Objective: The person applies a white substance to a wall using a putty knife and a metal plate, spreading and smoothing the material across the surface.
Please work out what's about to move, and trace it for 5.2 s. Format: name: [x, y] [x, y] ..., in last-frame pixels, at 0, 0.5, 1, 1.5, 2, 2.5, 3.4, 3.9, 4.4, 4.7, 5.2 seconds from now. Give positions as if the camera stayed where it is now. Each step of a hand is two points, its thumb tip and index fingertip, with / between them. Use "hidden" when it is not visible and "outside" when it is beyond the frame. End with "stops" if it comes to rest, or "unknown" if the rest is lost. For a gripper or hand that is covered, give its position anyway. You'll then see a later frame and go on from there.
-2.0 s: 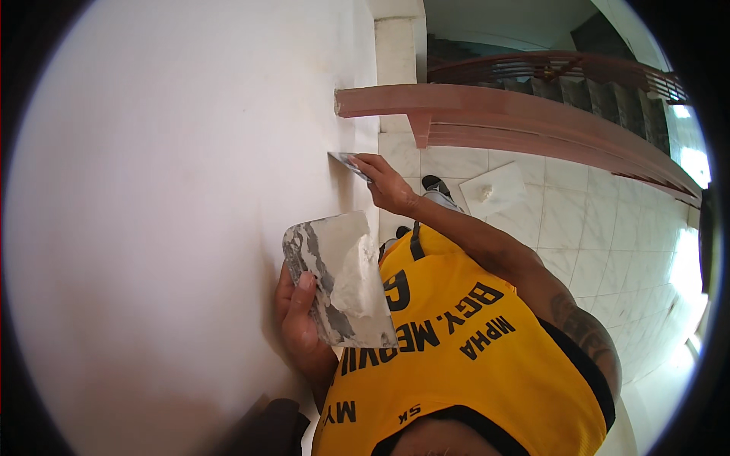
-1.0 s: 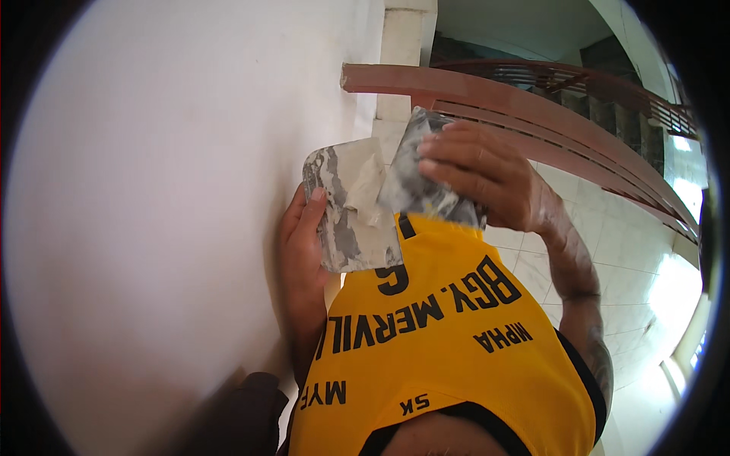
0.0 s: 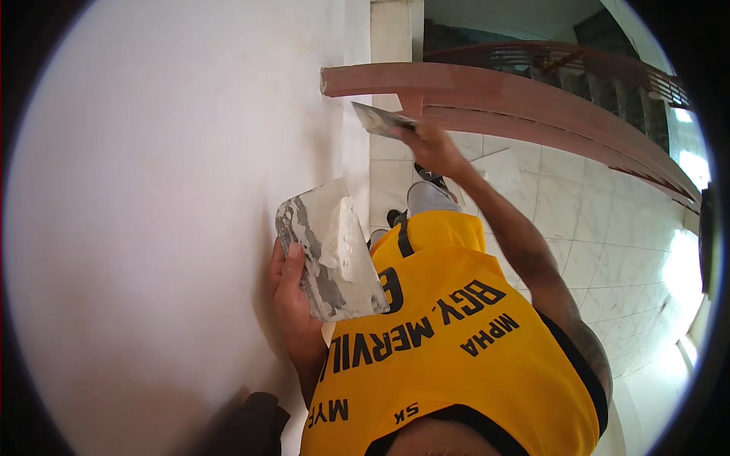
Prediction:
metal plate heaped with white putty: [331, 253] [337, 264] [345, 265] [333, 269] [330, 258] [333, 264] [336, 260] [335, 261] [333, 260] [339, 220] [340, 204]
dark steel putty knife blade: [382, 121] [341, 95] [333, 116] [338, 80] [328, 128] [328, 82] [352, 57] [319, 59] [355, 119] [390, 83] [387, 178]
left hand: [292, 245]/[300, 221] [296, 258]/[303, 229] [303, 256]/[309, 228] [293, 261]/[299, 231] [291, 251]/[294, 221] [292, 262]/[296, 229] [294, 262]/[295, 228] [294, 259]/[299, 222] [296, 257]/[300, 224] [303, 217]/[310, 197] [311, 191]/[324, 171]
right hand: [397, 132]/[389, 122] [357, 112]/[349, 95] [346, 143]/[336, 111] [354, 103]/[346, 82] [351, 145]/[347, 128] [335, 114]/[338, 101] [346, 37]/[343, 43] [311, 47]/[317, 57] [371, 115]/[379, 114] [403, 88]/[408, 92] [419, 203]/[386, 195]

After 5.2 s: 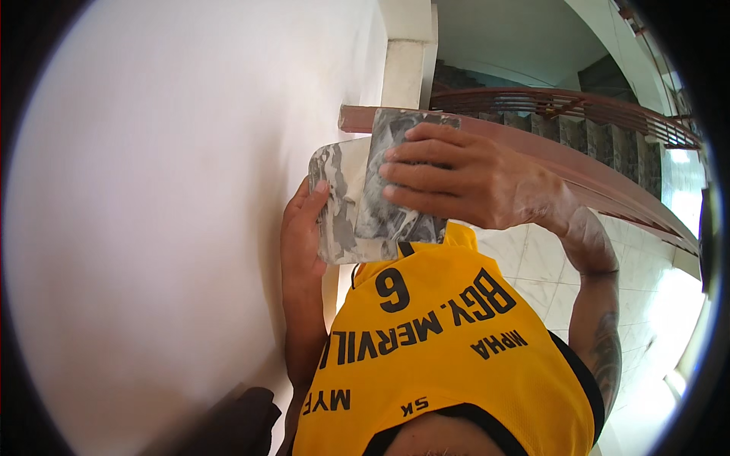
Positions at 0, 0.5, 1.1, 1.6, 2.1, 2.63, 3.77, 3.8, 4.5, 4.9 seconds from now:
metal plate heaped with white putty: [348, 202] [329, 212] [330, 249] [348, 255] [346, 261] [349, 261] [345, 270] stops
dark steel putty knife blade: [407, 174] [415, 127] [362, 95] [331, 73] [381, 110] [363, 106] [357, 84] [353, 87] [371, 91] [345, 66]
left hand: [322, 183]/[337, 167] [298, 201]/[311, 180] [293, 239]/[301, 214] [309, 243]/[317, 214] [305, 251]/[311, 221] [308, 252]/[314, 220] [301, 259]/[306, 227] stops
right hand: [434, 205]/[405, 189] [440, 143]/[431, 134] [365, 80]/[361, 85] [329, 86]/[338, 81] [389, 93]/[393, 105] [365, 99]/[370, 109] [358, 78]/[358, 81] [353, 82]/[356, 81] [375, 70]/[367, 78] [346, 81]/[351, 73]

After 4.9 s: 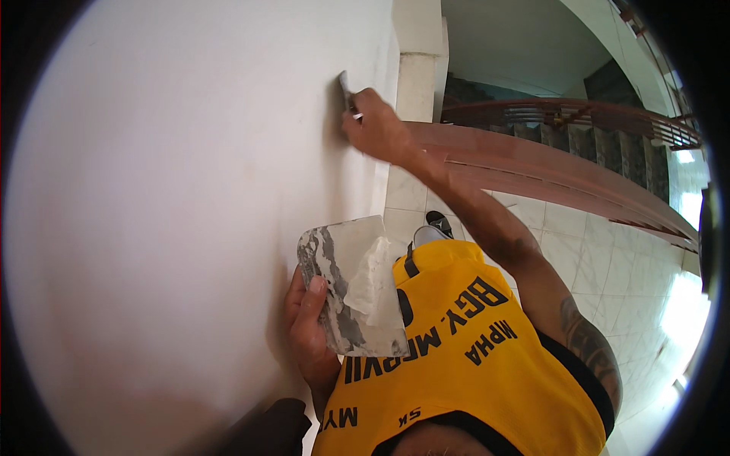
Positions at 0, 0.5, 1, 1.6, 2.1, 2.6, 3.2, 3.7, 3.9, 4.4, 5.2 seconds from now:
metal plate heaped with white putty: [348, 284] [352, 284] [349, 285] [346, 288] [335, 274] [339, 228] [339, 225] [349, 223] [338, 224] [326, 254] [332, 281]
dark steel putty knife blade: [348, 100] [383, 157] [353, 135] [361, 152] [367, 178] [418, 122] [375, 191] [386, 202] [388, 206] [377, 95] [370, 14]
right hand: [349, 115]/[354, 106] [388, 161]/[390, 158] [358, 156]/[360, 141] [363, 145]/[369, 149] [378, 184]/[373, 173] [434, 133]/[431, 131] [402, 196]/[373, 186] [416, 224]/[384, 226] [424, 209]/[395, 212] [380, 85]/[381, 91] [378, 20]/[377, 17]

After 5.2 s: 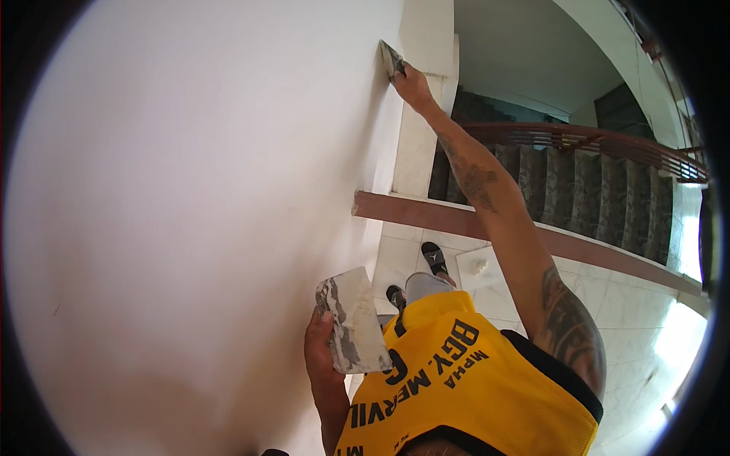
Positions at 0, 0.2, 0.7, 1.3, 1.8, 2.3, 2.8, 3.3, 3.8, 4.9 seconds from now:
metal plate heaped with white putty: [352, 321] [358, 317] [372, 302] [371, 301] [365, 307] [370, 302] [366, 302] stops
dark steel putty knife blade: [392, 62] [390, 57] [383, 90] [420, 82] [394, 42] [379, 117] [378, 123] [379, 136] [380, 115] [391, 58]
left hand: [328, 315]/[336, 296] [334, 309]/[342, 290] [351, 290]/[361, 275] [349, 292]/[357, 275] [340, 297]/[350, 278] [347, 290]/[360, 272] [344, 289]/[357, 271] [341, 293]/[350, 274] [343, 296]/[351, 272] [341, 298]/[345, 277]
right hand: [400, 70]/[399, 64] [396, 71]/[395, 62] [390, 105]/[387, 90] [420, 92]/[424, 94] [402, 54]/[400, 43] [387, 134]/[380, 114] [392, 128]/[393, 121] [376, 121]/[373, 126] [385, 96]/[378, 101] [399, 66]/[398, 62]

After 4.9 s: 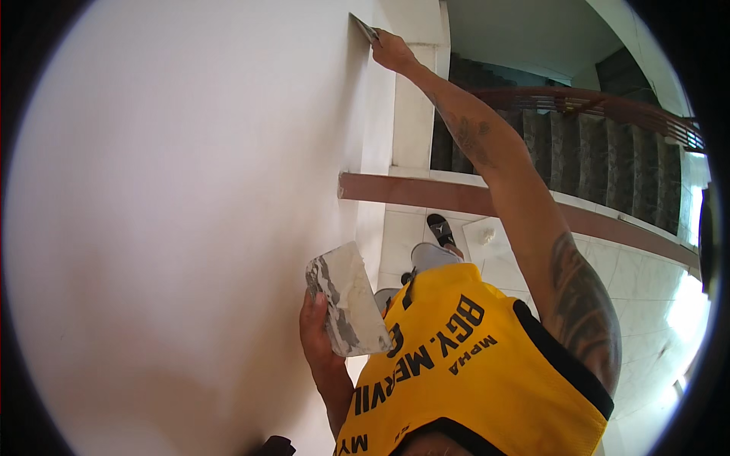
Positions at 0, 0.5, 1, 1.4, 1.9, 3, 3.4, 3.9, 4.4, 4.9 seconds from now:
dark steel putty knife blade: [365, 30] [360, 135] [379, 44] [366, 54] [370, 53] [352, 142] [367, 41] [348, 150] [378, 56] [372, 141]
right hand: [374, 37]/[373, 33] [376, 146]/[368, 136] [386, 54]/[388, 53] [374, 52]/[379, 53] [370, 46]/[373, 51] [377, 150]/[356, 133] [375, 47]/[377, 47] [372, 160]/[355, 144] [384, 64]/[385, 60] [386, 144]/[383, 135]

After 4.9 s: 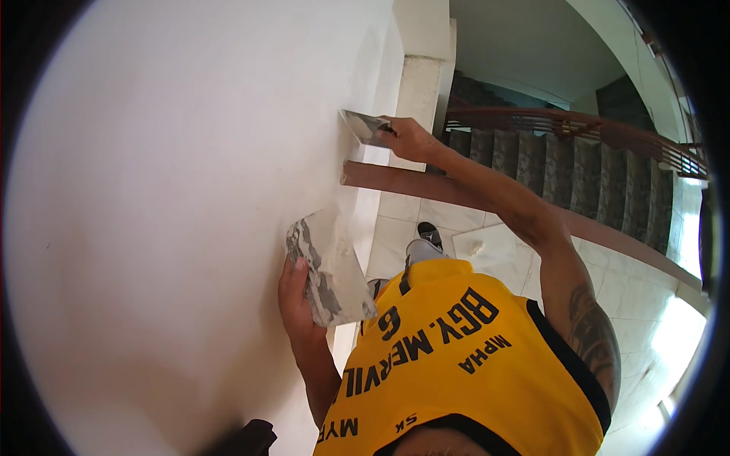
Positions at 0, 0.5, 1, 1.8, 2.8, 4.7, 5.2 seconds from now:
metal plate heaped with white putty: [330, 268] [354, 218] [382, 214] [367, 245] [377, 178] [366, 112] [372, 109]
dark steel putty knife blade: [367, 129] [378, 190] [417, 223] [413, 247] [435, 156] [451, 70] [414, 113]
left hand: [301, 260]/[309, 238] [334, 215]/[347, 200] [364, 207]/[378, 191] [347, 258]/[350, 242] [357, 194]/[362, 178] [332, 111]/[344, 96] [362, 115]/[375, 100]
right hand: [381, 132]/[379, 124] [406, 218]/[387, 195] [433, 246]/[404, 234] [439, 252]/[428, 232] [470, 151]/[458, 142] [472, 105]/[451, 74] [443, 152]/[408, 109]

